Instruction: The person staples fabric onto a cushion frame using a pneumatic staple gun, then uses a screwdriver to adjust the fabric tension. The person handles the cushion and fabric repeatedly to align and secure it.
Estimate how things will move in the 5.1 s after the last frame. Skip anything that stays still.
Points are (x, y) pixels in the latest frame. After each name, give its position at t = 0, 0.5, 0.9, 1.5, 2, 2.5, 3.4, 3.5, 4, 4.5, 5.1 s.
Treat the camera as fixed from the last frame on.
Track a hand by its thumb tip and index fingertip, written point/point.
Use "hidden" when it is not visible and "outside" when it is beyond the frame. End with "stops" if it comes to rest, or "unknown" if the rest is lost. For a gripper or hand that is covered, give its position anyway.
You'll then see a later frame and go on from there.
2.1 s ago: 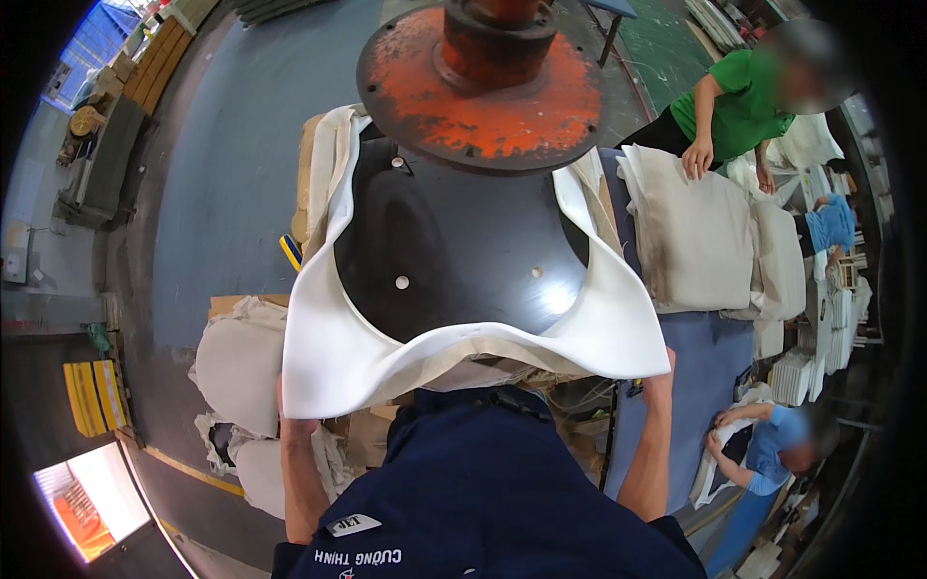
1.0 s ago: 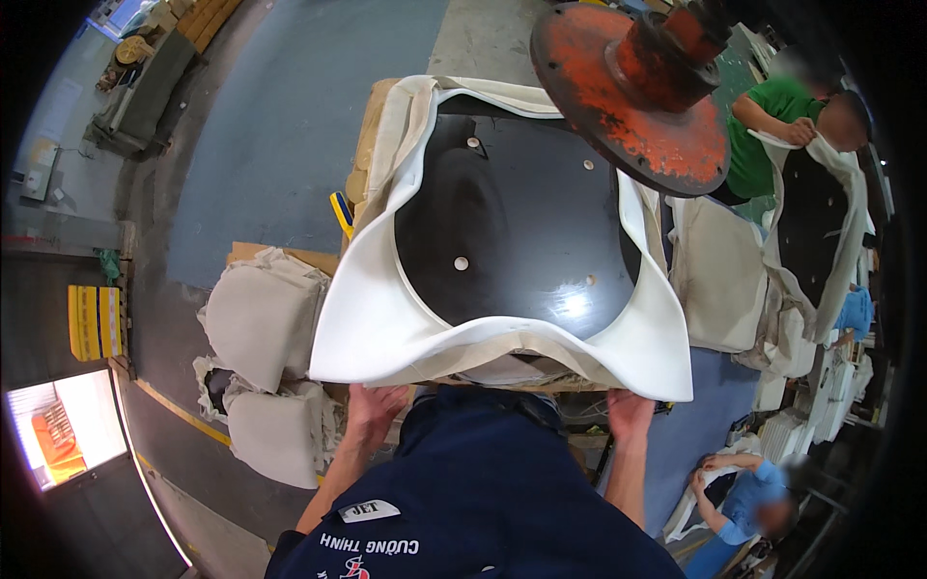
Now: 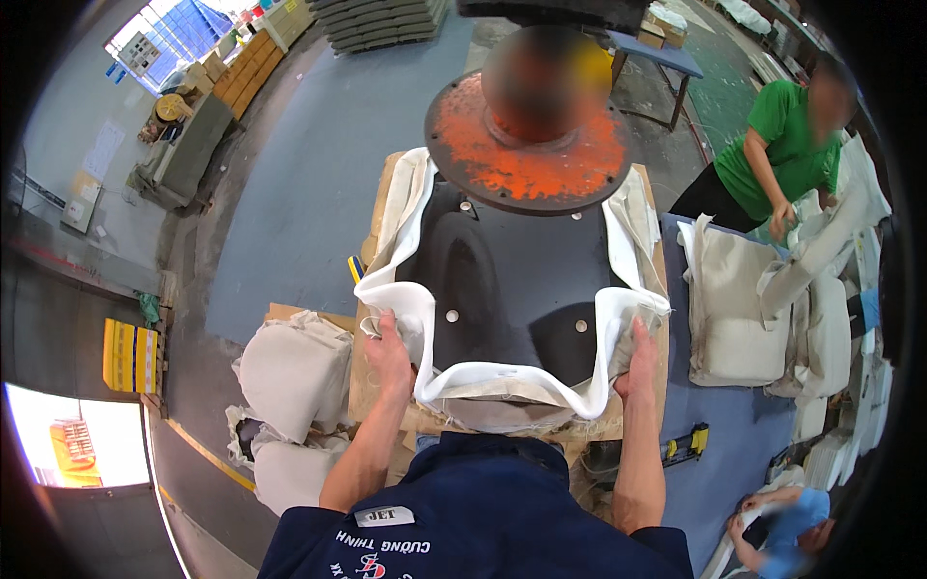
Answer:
seat cushion with black base and beige fabric cover: (514, 282) (506, 275) (505, 262) (498, 265) (502, 262) (510, 256) (505, 270) (506, 270) (509, 273) (513, 275) (521, 273)
left hand: (387, 312)/(390, 310) (404, 319)/(395, 310) (411, 321)/(410, 316) (417, 321)/(419, 321) (425, 325)/(422, 317) (413, 334)/(409, 321) (385, 373)/(383, 364) (389, 380)/(392, 378) (388, 378)/(397, 395) (383, 376)/(377, 397) (376, 376)/(378, 379)
right hand: (637, 318)/(624, 313) (631, 322)/(621, 320) (635, 329)/(623, 328) (630, 341)/(616, 340) (634, 351)/(624, 349) (640, 353)/(629, 350) (597, 405)/(574, 419) (592, 403)/(570, 419) (594, 391)/(576, 416) (580, 410)/(563, 431) (567, 417)/(549, 440)

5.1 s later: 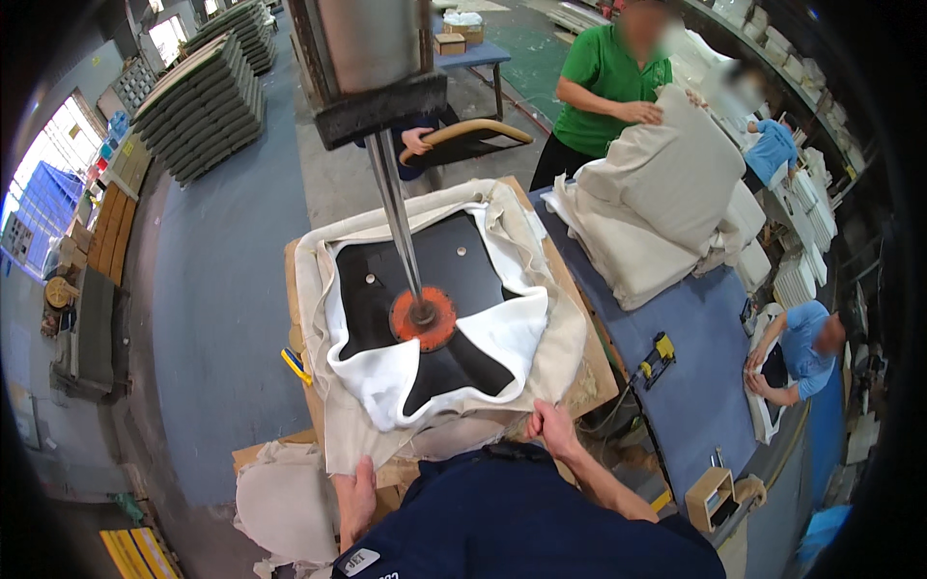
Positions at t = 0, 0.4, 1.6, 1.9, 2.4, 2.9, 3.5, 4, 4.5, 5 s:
yellow and blue long screwdriver: (298, 368) (298, 368) (298, 368) (298, 368) (298, 368) (298, 368) (302, 378) (281, 369) (225, 377) (415, 403)
left hand: (364, 458)/(367, 461) (360, 450)/(364, 455) (343, 433)/(338, 448) (319, 412)/(316, 427) (438, 392)/(432, 370) (403, 378)/(389, 360) (309, 383)/(306, 389) (291, 368)/(289, 373) (219, 363)/(222, 354) (418, 419)/(417, 403)
right hand: (537, 400)/(535, 426) (533, 394)/(527, 421) (523, 399)/(518, 432) (525, 402)/(522, 432) (532, 397)/(526, 429) (466, 365)/(464, 350) (467, 362)/(463, 350) (461, 360)/(455, 348) (459, 363)/(454, 352) (458, 356)/(452, 344)

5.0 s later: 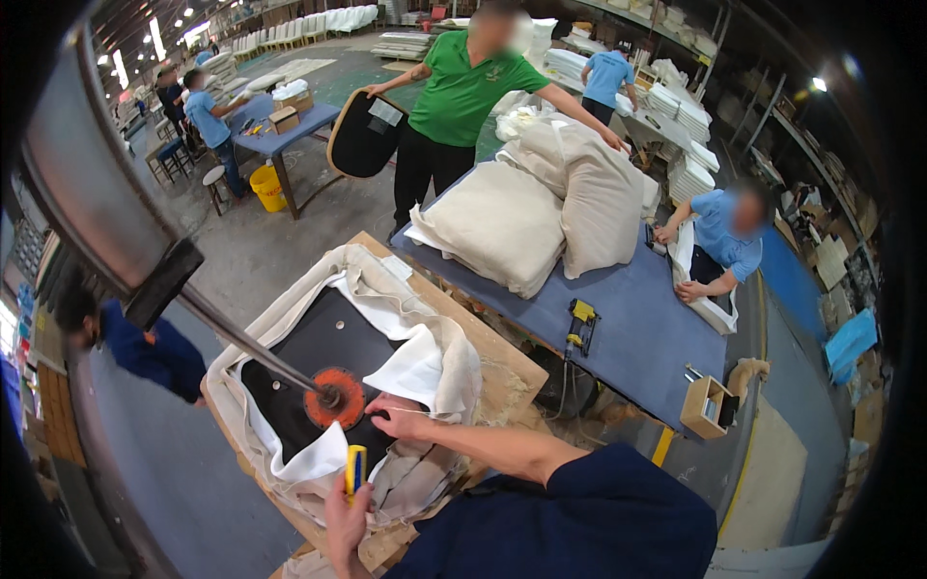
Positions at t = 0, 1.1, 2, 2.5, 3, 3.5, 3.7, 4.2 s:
seat cushion with black base and beige fabric cover: (345, 379) (352, 395) (353, 416) (347, 417) (343, 408) (342, 399) (343, 395) (349, 406)
yellow and blue long screwdriver: (355, 478) (576, 386) (504, 394) (488, 383) (509, 402) (509, 426) (508, 427) (514, 420)
left hand: (365, 490)/(359, 476) (383, 468)/(369, 456) (416, 456)/(410, 444) (368, 483)/(349, 480) (369, 489)/(355, 486) (366, 493)/(352, 488) stops
right hand: (377, 418)/(368, 410) (570, 413)/(556, 400) (533, 391)/(506, 389) (517, 377)/(487, 372) (529, 404)/(507, 393) (529, 433)/(513, 417) (526, 428)/(509, 427) (532, 424)/(516, 413)

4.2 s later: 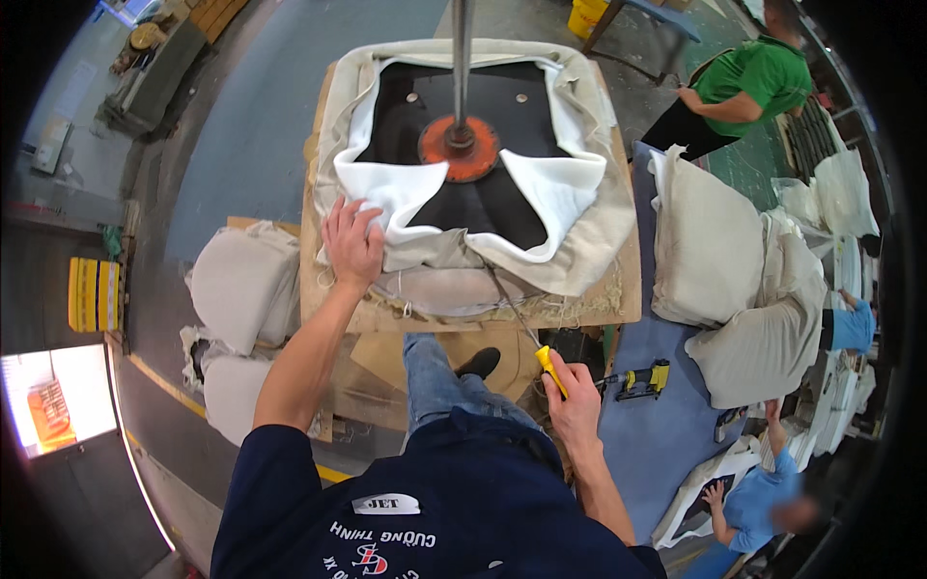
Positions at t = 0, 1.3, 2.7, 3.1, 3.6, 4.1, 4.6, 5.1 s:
seat cushion with black base and beige fabric cover: (466, 166) (463, 167) (468, 155) (474, 147) (479, 149) (487, 157) (497, 171) (483, 171)
yellow and blue long screwdriver: (543, 355) (536, 354) (534, 342) (547, 346) (529, 366) (545, 386) (572, 409) (548, 387)
left hand: (377, 229)/(377, 213) (374, 226)/(378, 212) (369, 220)/(368, 204) (456, 258)/(456, 220) (435, 255)/(434, 228) (399, 242)/(388, 251) (512, 201)/(502, 181) (469, 251)/(446, 258)
right hand: (547, 378)/(553, 353) (536, 377)/(543, 351) (552, 352)/(521, 352) (563, 361)/(538, 353) (541, 385)/(525, 366) (554, 402)/(541, 384) (575, 425)/(567, 406) (555, 402)/(545, 385)

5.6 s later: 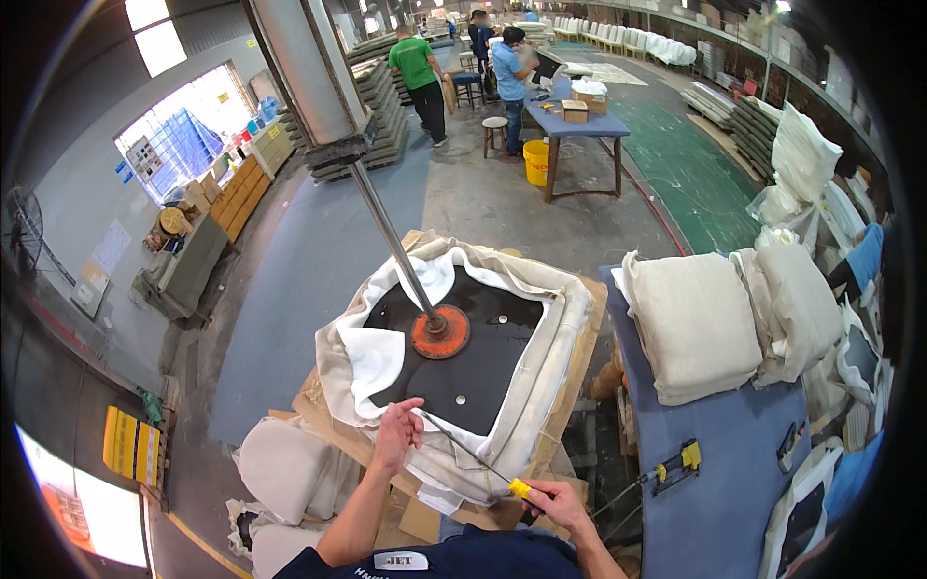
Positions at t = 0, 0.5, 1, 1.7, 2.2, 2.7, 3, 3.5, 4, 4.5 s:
yellow and blue long screwdriver: (517, 486) (500, 493) (522, 475) (545, 481) (565, 501) (570, 489) (579, 472) (579, 472) (577, 467) (552, 504)
left hand: (394, 406)/(419, 407) (379, 449)/(385, 453) (408, 478)/(402, 456) (453, 436)/(445, 408) (467, 426)/(456, 397) (447, 417)/(445, 398) stops
right hand: (528, 492)/(517, 484) (513, 495)/(502, 489) (536, 482)/(524, 473) (554, 497)/(548, 478) (575, 521)/(572, 496) (579, 510)/(578, 485) (589, 490)/(588, 467) (592, 488)/(589, 465) (593, 484)/(583, 459) (557, 518)/(562, 496)

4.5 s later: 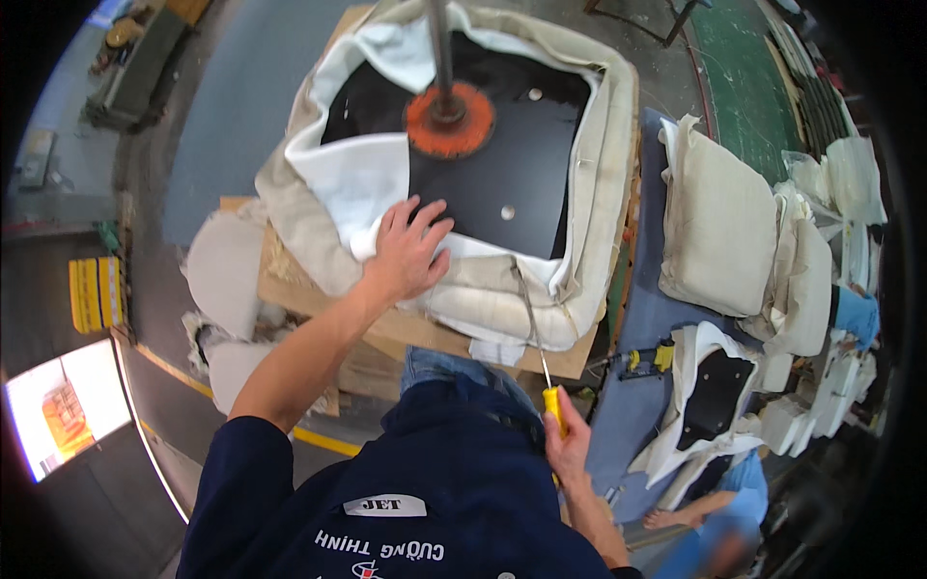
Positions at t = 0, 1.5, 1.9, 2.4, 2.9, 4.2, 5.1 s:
seat cushion with black base and beige fabric cover: (456, 162) (464, 157) (464, 160) (469, 161) (475, 172) (478, 182) (427, 172)
yellow and blue long screwdriver: (550, 395) (549, 381) (556, 378) (543, 378) (595, 390) (517, 360) (534, 256)
left hand: (441, 252)/(448, 222) (511, 251)/(498, 212) (513, 250)/(499, 213) (506, 252)/(496, 215) (489, 295)/(493, 265) (413, 240)/(441, 256) (352, 303)/(352, 287)
right hand: (552, 414)/(563, 389) (554, 397)/(553, 372) (564, 391)/(563, 372) (557, 384)/(533, 380) (598, 398)/(573, 384) (524, 378)/(516, 369) (528, 277)/(539, 263)

